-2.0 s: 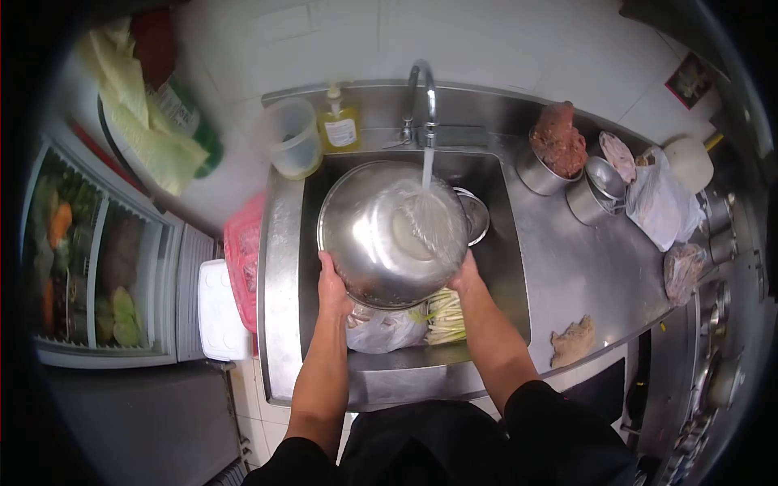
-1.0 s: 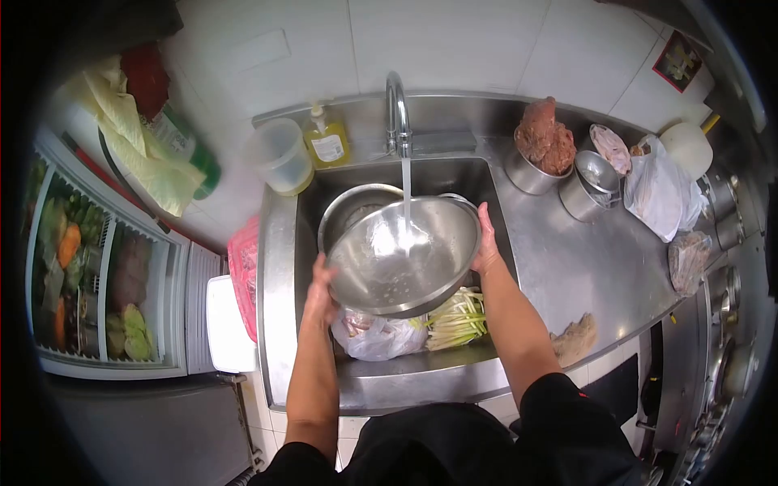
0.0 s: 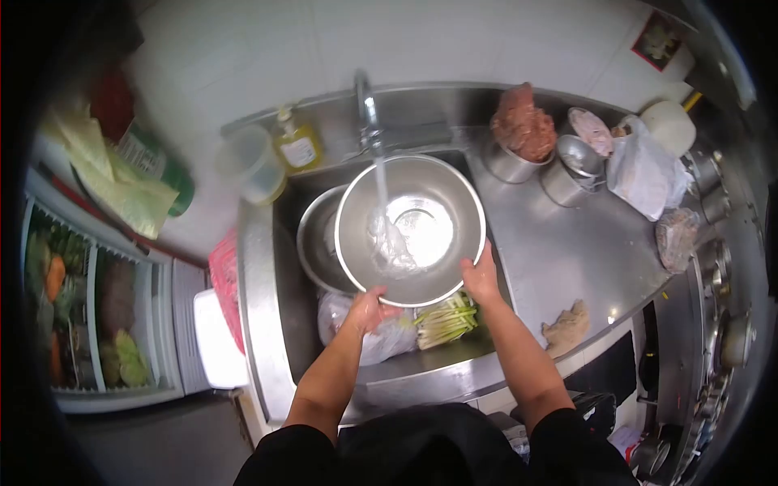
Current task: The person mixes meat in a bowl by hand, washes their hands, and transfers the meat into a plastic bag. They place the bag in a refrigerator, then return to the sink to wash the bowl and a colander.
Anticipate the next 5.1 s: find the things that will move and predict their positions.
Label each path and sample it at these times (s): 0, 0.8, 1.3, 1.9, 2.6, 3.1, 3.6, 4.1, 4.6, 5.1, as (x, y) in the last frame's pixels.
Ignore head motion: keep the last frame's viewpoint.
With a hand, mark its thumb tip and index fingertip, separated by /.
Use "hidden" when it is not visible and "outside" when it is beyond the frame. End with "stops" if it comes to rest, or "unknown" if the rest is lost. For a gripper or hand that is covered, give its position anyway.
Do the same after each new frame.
large steel mixing bowl: (410, 231) (403, 291) (410, 254) (625, 245) (629, 229) stops
steel colander: (320, 239) (320, 239) (320, 239) (320, 239) (356, 236) (358, 267) (342, 257) (281, 309) (297, 282) (278, 253)
left hand: (383, 285)/(384, 279) (353, 319)/(348, 304) (372, 282)/(420, 259) (466, 292)/(458, 271) (322, 271)/(322, 277) (314, 259)/(313, 228) (309, 259)/(309, 249) (314, 256)/(303, 226) (312, 235)/(331, 245) (309, 220)/(327, 228)
right hand: (466, 261)/(484, 234) (384, 276)/(392, 247) (412, 284)/(417, 277) (609, 292)/(602, 283) (575, 290)/(590, 284) (462, 263)/(482, 235) (315, 282)/(318, 262) (374, 263)/(399, 257) (322, 259)/(335, 227) (373, 287)/(415, 285)

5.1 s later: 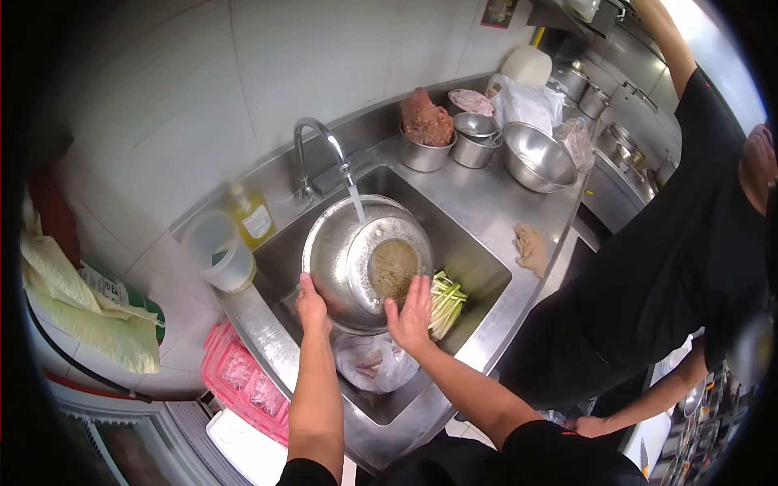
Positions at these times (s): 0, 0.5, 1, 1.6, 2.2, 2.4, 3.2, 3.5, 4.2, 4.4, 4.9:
steel colander: (368, 262) (376, 256) (389, 251) (400, 262) (405, 293) (383, 277) (404, 257) (379, 275) (377, 275) (395, 274) (434, 286)
left hand: (302, 275)/(316, 277) (308, 271)/(323, 272) (323, 265)/(339, 263) (328, 300)/(350, 290) (340, 254)/(336, 268) (302, 274)/(313, 274) (404, 275)/(408, 276) (375, 209)/(363, 211) (317, 263)/(317, 251) (332, 261)/(332, 242) (312, 240)/(313, 233)
right hand: (390, 297)/(421, 275) (438, 288)/(442, 287) (358, 265)/(367, 233) (455, 263)/(437, 271) (366, 254)/(381, 234) (329, 283)/(333, 248) (418, 293)/(414, 293) (427, 312)/(425, 310) (428, 308)/(428, 308) (435, 307)/(435, 308) (482, 289)/(475, 270)

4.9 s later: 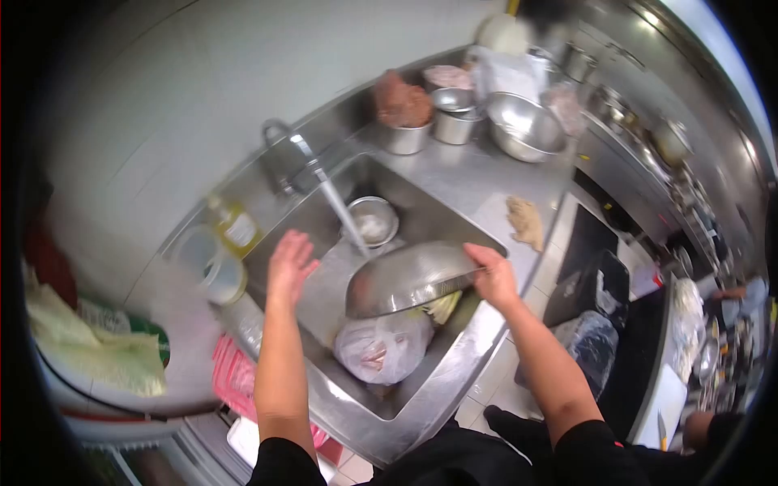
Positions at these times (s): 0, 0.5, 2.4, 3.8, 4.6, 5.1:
large steel mixing bowl: (525, 126) (525, 126) hidden (582, 159) (572, 206) hidden
steel colander: (413, 279) (438, 333) hidden (580, 159) (597, 206) (563, 155)
left hand: (293, 242)/(296, 234) (292, 185)/(290, 180) unknown
right hand: (475, 272)/(465, 252) (470, 311)/(455, 291) unknown

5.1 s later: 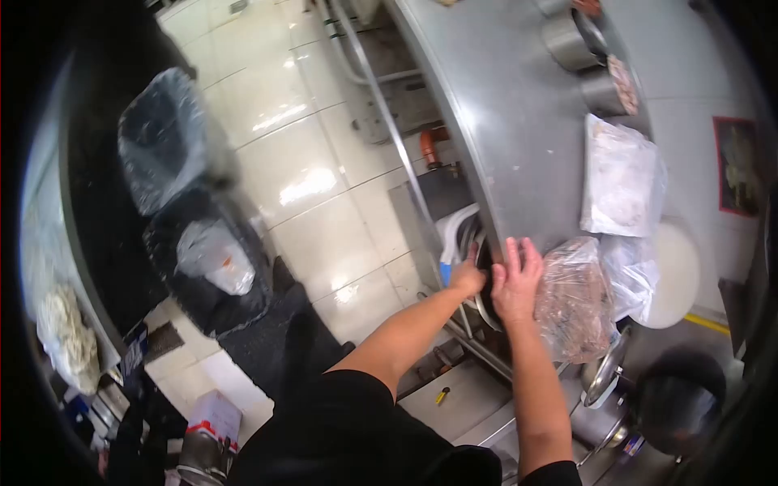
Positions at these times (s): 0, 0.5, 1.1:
left hand: (483, 271)/(468, 245) (410, 243)/(402, 233) (218, 299)/(220, 303)

